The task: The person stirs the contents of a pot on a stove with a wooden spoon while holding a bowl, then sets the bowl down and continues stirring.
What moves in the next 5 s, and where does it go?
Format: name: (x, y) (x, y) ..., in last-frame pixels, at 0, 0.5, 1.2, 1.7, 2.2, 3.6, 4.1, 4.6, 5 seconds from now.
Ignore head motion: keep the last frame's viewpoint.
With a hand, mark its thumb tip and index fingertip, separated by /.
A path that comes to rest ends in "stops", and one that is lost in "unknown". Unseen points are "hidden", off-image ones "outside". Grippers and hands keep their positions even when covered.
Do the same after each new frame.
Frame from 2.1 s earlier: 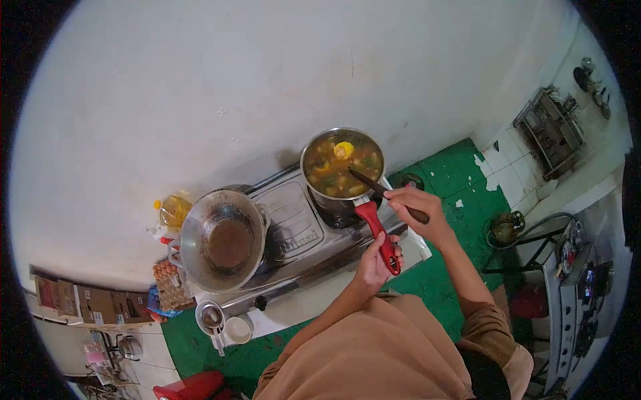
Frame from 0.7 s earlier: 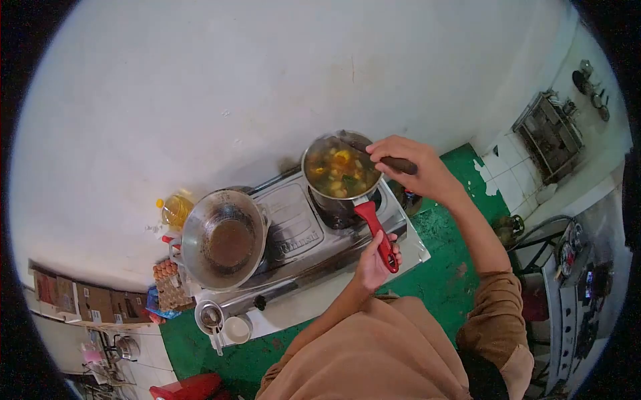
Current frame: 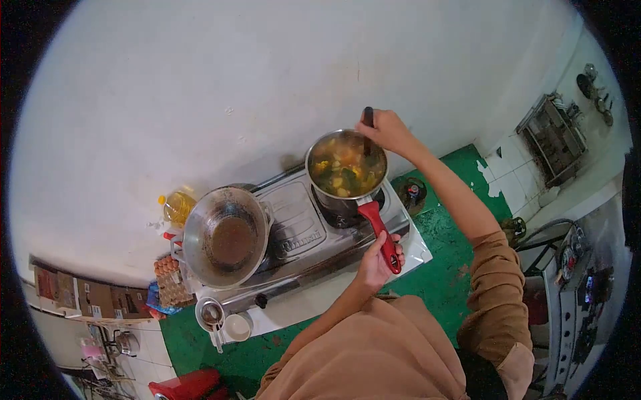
ladle with dark wooden handle: (368, 139) (389, 142) (392, 140) (380, 194) (367, 169) (390, 144) (372, 183) (388, 206) (386, 208)
right hand: (356, 128)/(366, 127) (398, 120)/(400, 128) (412, 125)/(412, 133) (407, 234)/(400, 226) (391, 197)/(382, 190) (403, 124)/(402, 133) (387, 213)/(383, 202) (424, 252)/(410, 241) (417, 242)/(411, 233)

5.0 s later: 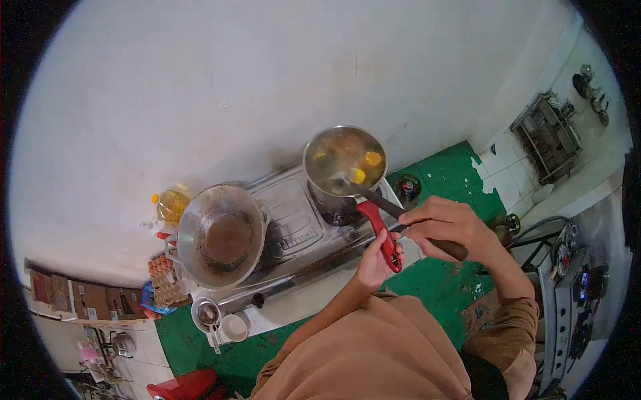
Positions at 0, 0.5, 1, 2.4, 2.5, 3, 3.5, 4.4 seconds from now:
ladle with dark wooden handle: (391, 208) (374, 191) (377, 159) (365, 143) (368, 143) (391, 146) (401, 140) (379, 149)
right hand: (422, 242)/(416, 233) (380, 200)/(376, 195) (393, 148)/(393, 154) (363, 145)/(367, 143) (360, 137)/(364, 135) (396, 118)/(398, 130) (417, 109)/(414, 120) (394, 141)/(397, 144)

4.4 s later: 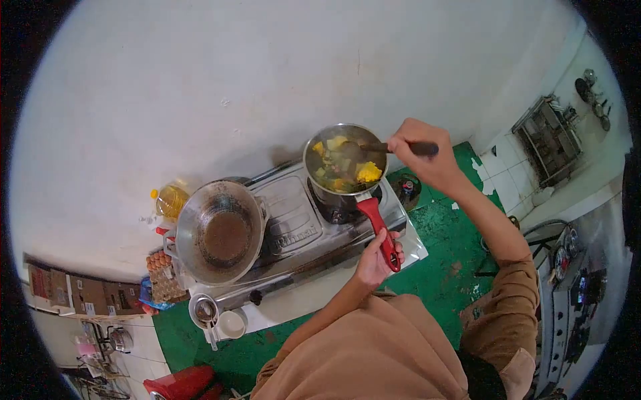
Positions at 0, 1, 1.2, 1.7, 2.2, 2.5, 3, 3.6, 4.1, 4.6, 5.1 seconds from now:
ladle with dark wooden handle: (382, 148) (416, 172) (403, 182) (383, 176) (382, 147) (391, 135) (383, 139) (362, 145) (350, 136) (365, 139) (377, 168)
right hand: (396, 140)/(399, 143) (452, 186)/(448, 182) (429, 195)/(424, 191) (388, 185)/(383, 181) (384, 127)/(386, 135) (407, 105)/(405, 114) (410, 145)/(407, 138) (377, 155)/(373, 151) (355, 128)/(355, 132) (384, 133)/(381, 136) (409, 187)/(403, 181)

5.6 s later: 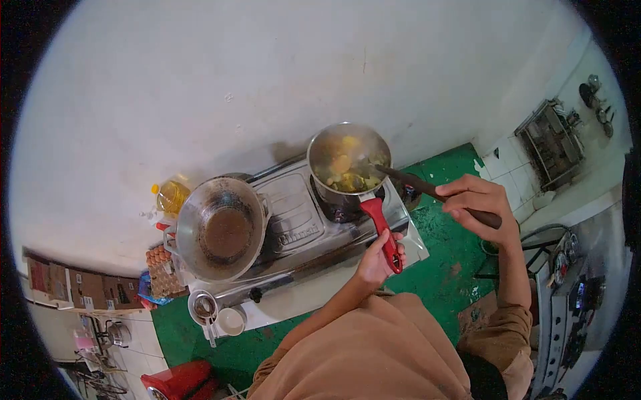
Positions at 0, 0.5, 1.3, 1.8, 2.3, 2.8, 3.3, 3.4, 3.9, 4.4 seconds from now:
ladle with dark wooden handle: (418, 184) (405, 183) (386, 141) (379, 139) (369, 153) (367, 135) (396, 128) (397, 125) (399, 123) (377, 182)
right hand: (455, 212)/(450, 207) (426, 195)/(423, 190) (397, 115)/(396, 128) (394, 134)/(399, 137) (375, 171)/(378, 164) (357, 126)/(365, 125) (403, 95)/(404, 110) (408, 94)/(407, 108) (418, 93)/(415, 108) (392, 210)/(393, 205)

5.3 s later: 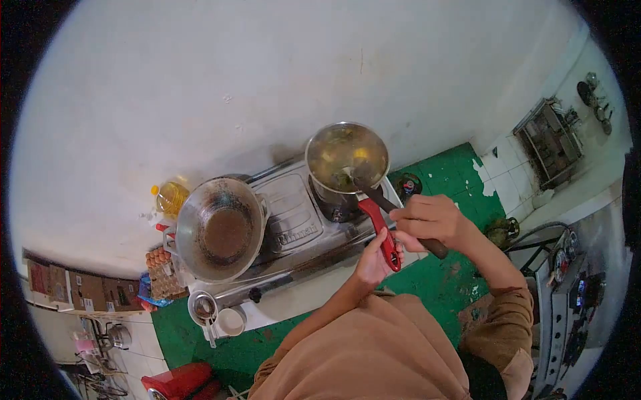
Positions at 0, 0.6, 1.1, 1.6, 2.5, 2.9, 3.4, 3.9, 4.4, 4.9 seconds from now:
ladle with dark wooden handle: (384, 202) (373, 165) (375, 136) (370, 145) (376, 170) (404, 159) (361, 152) (363, 136) (388, 133) (389, 129)
right hand: (402, 235)/(402, 226) (376, 167)/(379, 166) (380, 118)/(388, 126) (383, 150)/(388, 148) (396, 192)/(391, 187) (427, 179)/(426, 171) (370, 169)/(369, 163) (356, 122)/(361, 122) (395, 106)/(394, 118) (407, 106)/(404, 119)

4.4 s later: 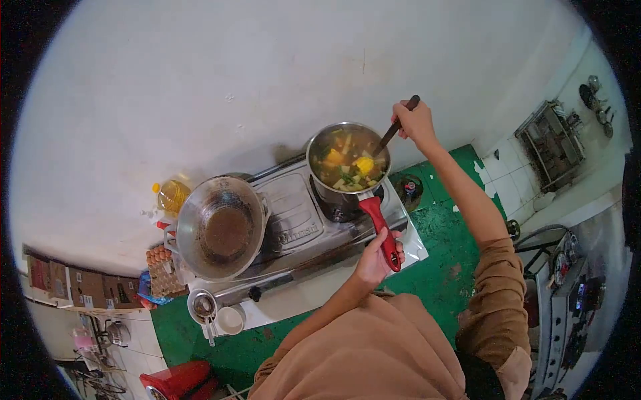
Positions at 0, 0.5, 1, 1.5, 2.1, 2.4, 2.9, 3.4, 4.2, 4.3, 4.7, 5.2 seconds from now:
ladle with dark wooden handle: (390, 133) (390, 129) (393, 184) (384, 193) (366, 185) (370, 160) (393, 136) (377, 180) (407, 187) (408, 181) (384, 156) (374, 148)
right hand: (396, 107)/(396, 119) (408, 107)/(405, 119) (418, 220)/(415, 211) (411, 208)/(409, 207) (366, 187)/(366, 184) (377, 149)/(378, 156) (409, 130)/(411, 136) (397, 221)/(394, 213) (428, 222)/(430, 215) (428, 214)/(430, 207) (401, 186)/(402, 178) (376, 158)/(379, 154)

